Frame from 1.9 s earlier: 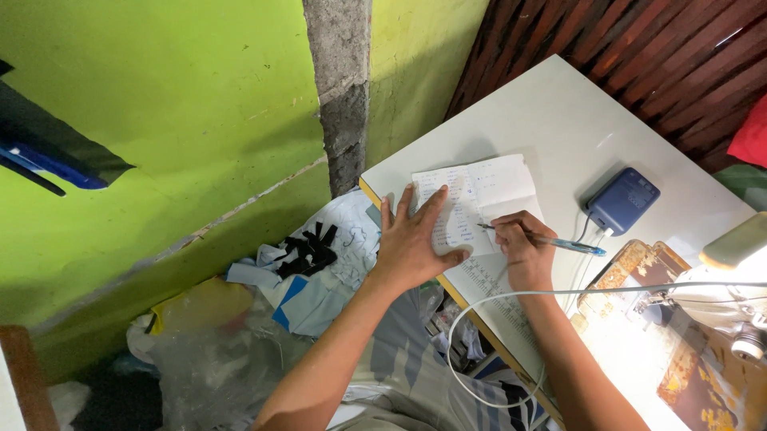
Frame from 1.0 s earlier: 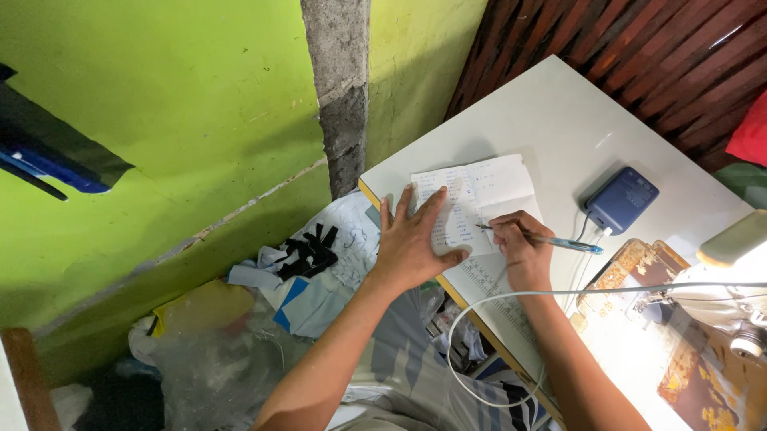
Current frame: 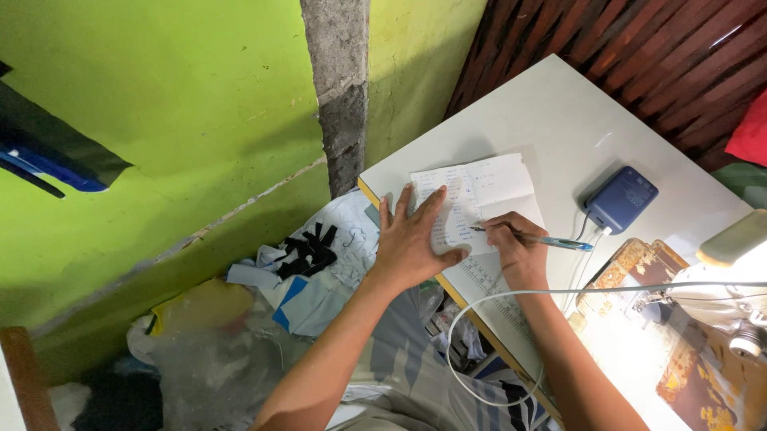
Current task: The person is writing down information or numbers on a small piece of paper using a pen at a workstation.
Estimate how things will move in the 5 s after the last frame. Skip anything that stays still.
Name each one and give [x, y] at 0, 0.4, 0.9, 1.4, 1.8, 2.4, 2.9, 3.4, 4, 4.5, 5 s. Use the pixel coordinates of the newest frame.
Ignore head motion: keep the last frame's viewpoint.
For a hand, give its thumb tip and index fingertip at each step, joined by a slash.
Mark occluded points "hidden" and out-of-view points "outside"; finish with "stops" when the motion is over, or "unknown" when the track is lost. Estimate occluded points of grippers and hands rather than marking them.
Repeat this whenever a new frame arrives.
right hand: [492, 225]/[483, 223] [493, 224]/[485, 220] [487, 223]/[487, 214] [489, 225]/[488, 216] [488, 225]/[485, 217] [504, 218]/[500, 213] [500, 220]/[495, 215] [497, 223]/[492, 215] [489, 226]/[484, 219] [488, 225]/[477, 223] [486, 228]/[475, 225]

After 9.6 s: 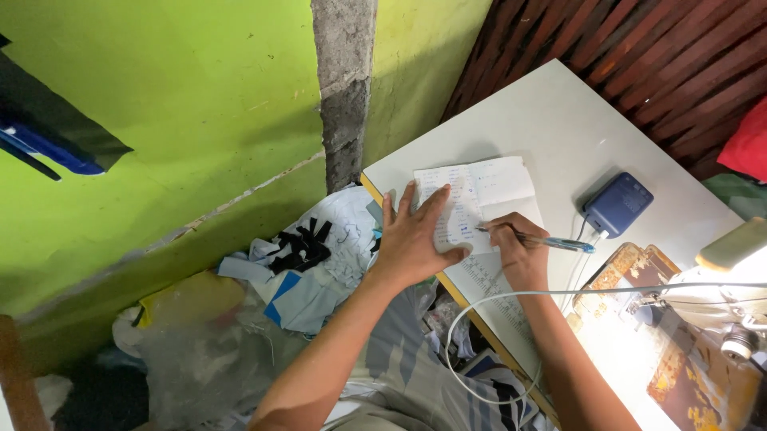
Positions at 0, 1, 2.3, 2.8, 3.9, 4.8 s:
right hand: [499, 226]/[487, 225] [494, 226]/[481, 226] [494, 228]/[481, 226] [496, 228]/[482, 225] [507, 221]/[505, 214] [499, 221]/[500, 214]

